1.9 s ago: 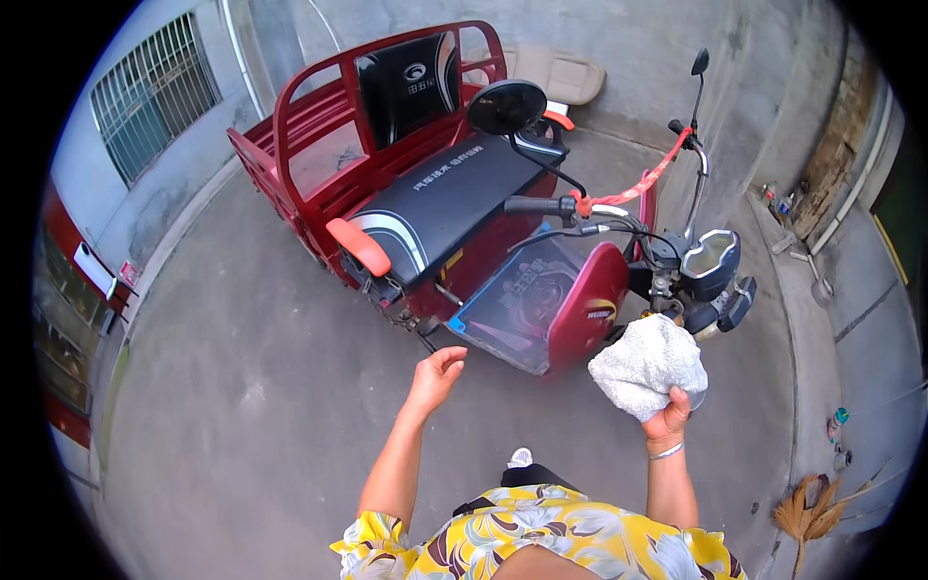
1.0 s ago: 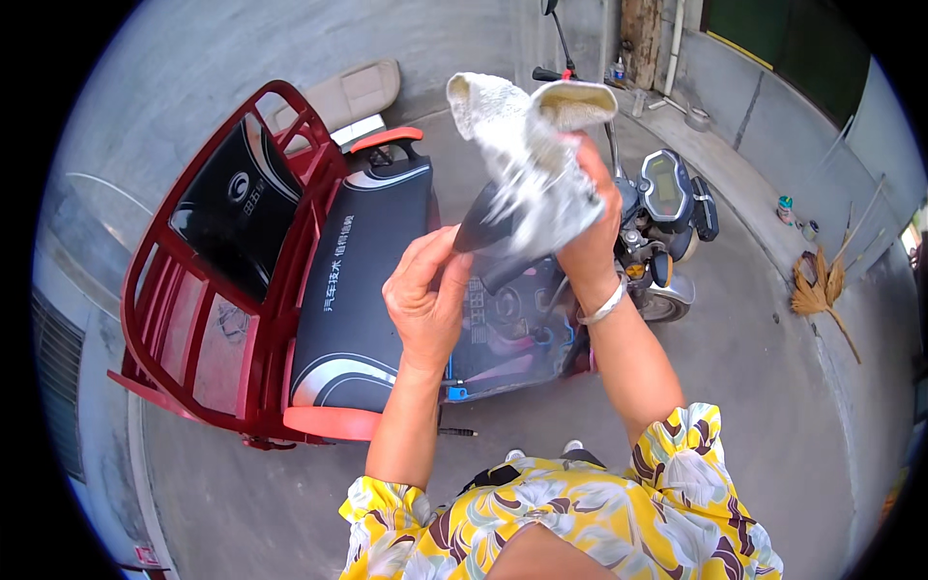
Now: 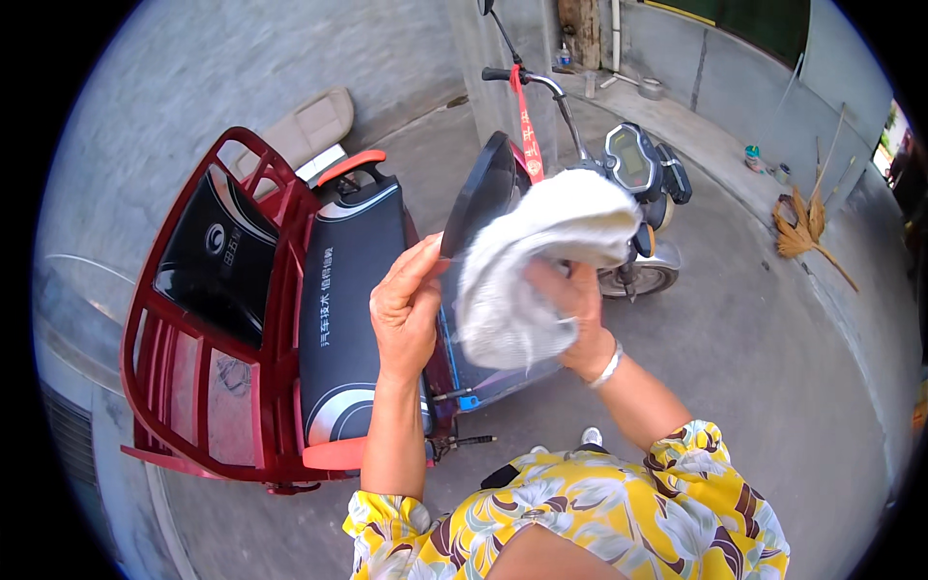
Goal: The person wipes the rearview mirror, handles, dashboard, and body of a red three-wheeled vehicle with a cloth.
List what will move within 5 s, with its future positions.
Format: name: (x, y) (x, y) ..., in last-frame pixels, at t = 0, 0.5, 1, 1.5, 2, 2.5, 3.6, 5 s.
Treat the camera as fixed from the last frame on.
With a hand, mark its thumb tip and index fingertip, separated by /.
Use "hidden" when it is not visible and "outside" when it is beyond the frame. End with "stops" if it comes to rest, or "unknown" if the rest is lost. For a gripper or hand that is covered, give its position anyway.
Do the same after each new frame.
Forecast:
white cloth: (534, 261) (500, 146) (537, 291) (524, 349) (445, 221) (478, 236) (468, 204) (494, 245)
left hand: (436, 281)/(440, 242) (466, 283)/(460, 241) (451, 261)/(437, 220) (563, 390)/(512, 332) (423, 282)/(437, 230) (474, 275)/(495, 234) (442, 183)/(484, 168) (484, 253)/(512, 223)
right hand: (502, 317)/(505, 264) (521, 142)/(488, 131) (565, 272)/(527, 254) (598, 407)/(543, 342) (534, 230)/(531, 150) (493, 231)/(543, 149) (465, 203)/(511, 115) (516, 163)/(528, 114)

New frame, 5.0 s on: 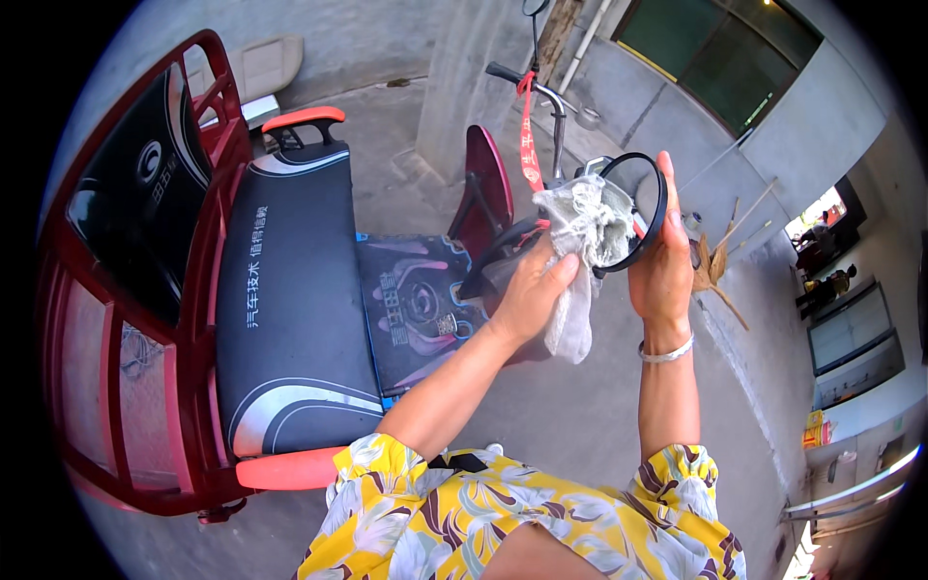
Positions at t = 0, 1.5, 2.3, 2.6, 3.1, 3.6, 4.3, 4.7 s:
white cloth: (574, 254) (614, 226) (550, 322) (481, 248) (496, 289) (522, 267) (498, 290) (472, 325)
left hand: (572, 261)/(589, 237) (622, 274)/(591, 143) (523, 336)/(504, 291) (494, 270)/(479, 244) (510, 278)/(511, 271) (501, 287)/(503, 243) (515, 265)/(502, 249) (474, 304)/(482, 312)
right hand: (676, 206)/(657, 157) (626, 173)/(598, 161) (566, 319)/(542, 299) (553, 355)/(562, 314) (557, 398)/(563, 373) (552, 404)/(553, 383) (547, 408)/(544, 393) (540, 408)/(537, 393)

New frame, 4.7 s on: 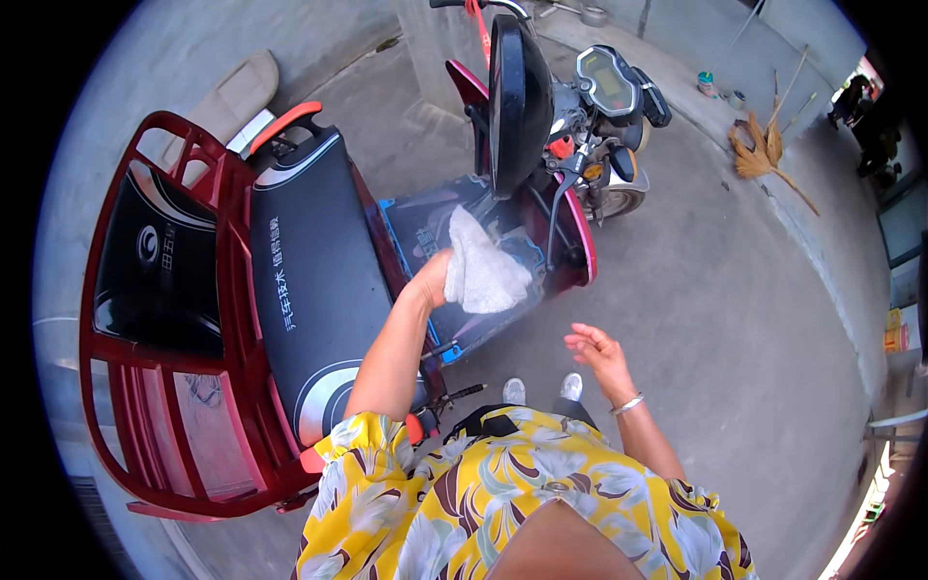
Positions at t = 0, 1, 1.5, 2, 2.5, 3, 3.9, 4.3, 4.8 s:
white cloth: (483, 270) (552, 234) (547, 143) (560, 124) (566, 131) (566, 277) (582, 136) (552, 132) (582, 115)
left hand: (478, 248)/(492, 253) (510, 199)/(495, 163) (511, 198)/(497, 163) (503, 209)/(488, 169) (500, 208)/(486, 168) (506, 202)/(490, 167) (514, 200)/(501, 169) (501, 207)/(488, 168) (506, 203)/(491, 165)
right hand: (578, 345)/(573, 327) (558, 262)/(552, 233) (573, 144)/(560, 127) (573, 119)/(560, 102) (583, 168)/(575, 145) (580, 288)/(563, 273) (571, 117)/(572, 109) (556, 150)/(552, 132) (582, 94)/(581, 97)

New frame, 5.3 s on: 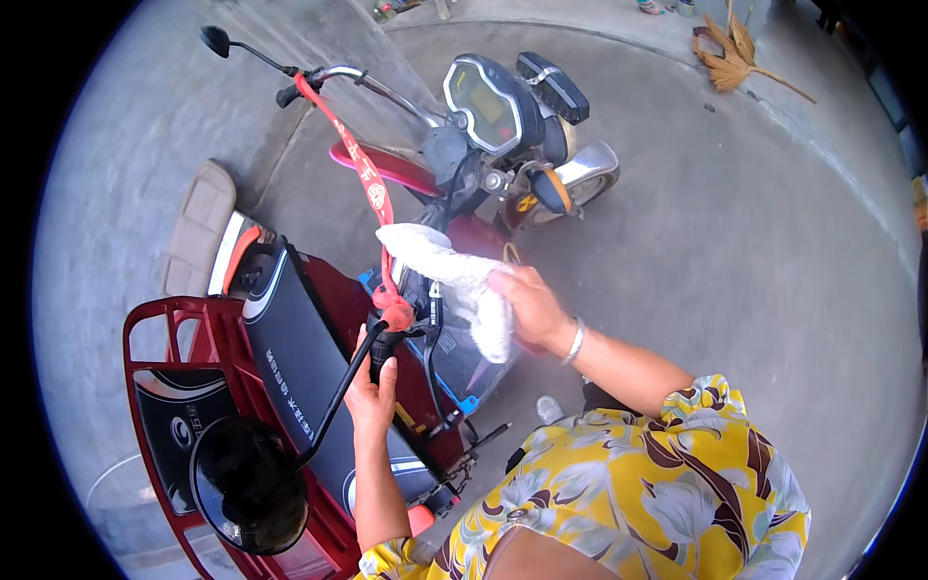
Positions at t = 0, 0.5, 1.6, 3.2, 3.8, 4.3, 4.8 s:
white cloth: (457, 278) (500, 255) (550, 302) (655, 369) (707, 325) (669, 217) (507, 86)
left hand: (390, 359)/(364, 333) (392, 366)/(368, 339) (384, 366)/(359, 342) (574, 402)/(572, 365) outside outside (329, 403)/(320, 387)
right hand: (491, 279)/(465, 275) (453, 243)/(449, 224) (548, 307)/(541, 294) (675, 334)/(656, 307) (732, 307)/(715, 271) (702, 198)/(684, 173) (513, 119)/(497, 111)

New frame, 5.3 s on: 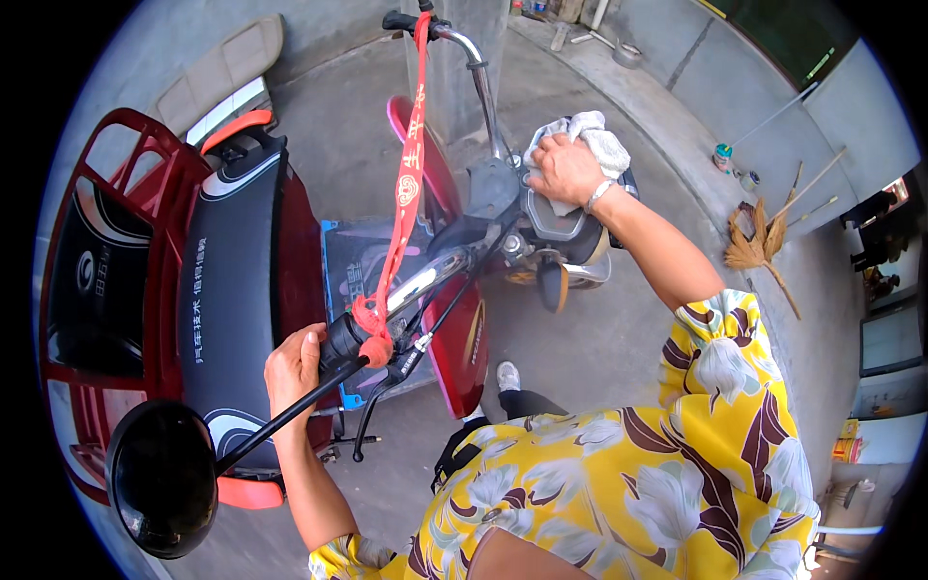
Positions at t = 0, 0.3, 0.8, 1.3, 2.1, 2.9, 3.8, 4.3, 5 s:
white cloth: (583, 152) (583, 200) (517, 165) (512, 162) (502, 240) (485, 245) (532, 145) (493, 201) (551, 211)
right hand: (540, 176)/(543, 162) (559, 238)/(534, 218) (497, 191)/(482, 177) (487, 168)/(475, 157) (472, 240)/(465, 226) (468, 248)/(438, 229) (499, 170)/(490, 162) (488, 231)/(470, 229) (567, 240)/(550, 227)

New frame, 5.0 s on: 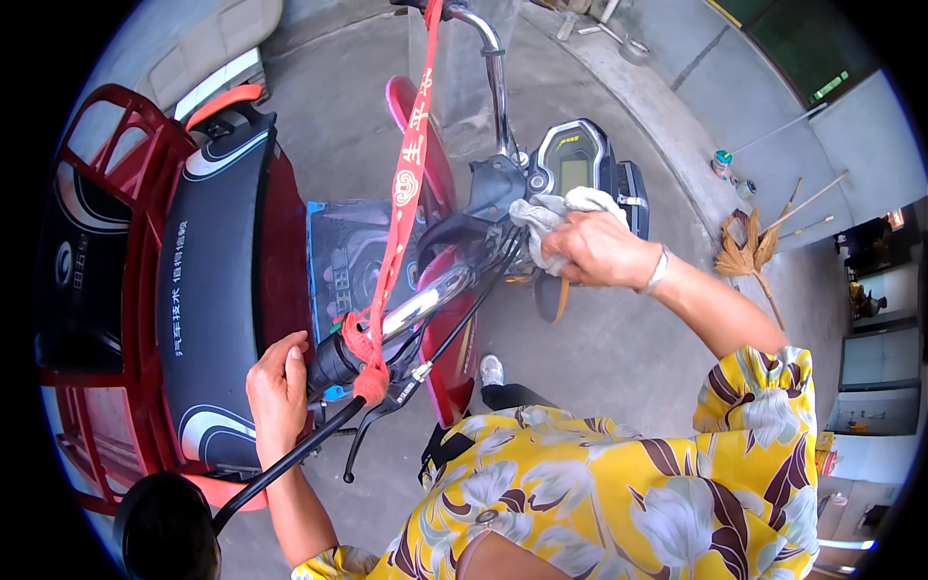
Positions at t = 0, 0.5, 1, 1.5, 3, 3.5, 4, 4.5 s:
white cloth: (566, 220) (605, 139) (589, 241) (597, 140) (585, 276) (615, 334) (638, 267) (550, 177)
left hand: (289, 348)/(296, 336) (293, 344)/(300, 336) (296, 345)/(302, 337) (297, 344)/(302, 335) (244, 377)/(244, 355) (501, 410)/(513, 384) (608, 209)/(615, 190) (579, 133)/(571, 125)
right hand: (579, 253)/(563, 238) (584, 123)/(583, 121) (587, 249)/(593, 230) (577, 154)/(577, 150) (591, 286)/(588, 271) (679, 317)/(657, 294) (693, 286)/(662, 253) (671, 344)/(665, 323)

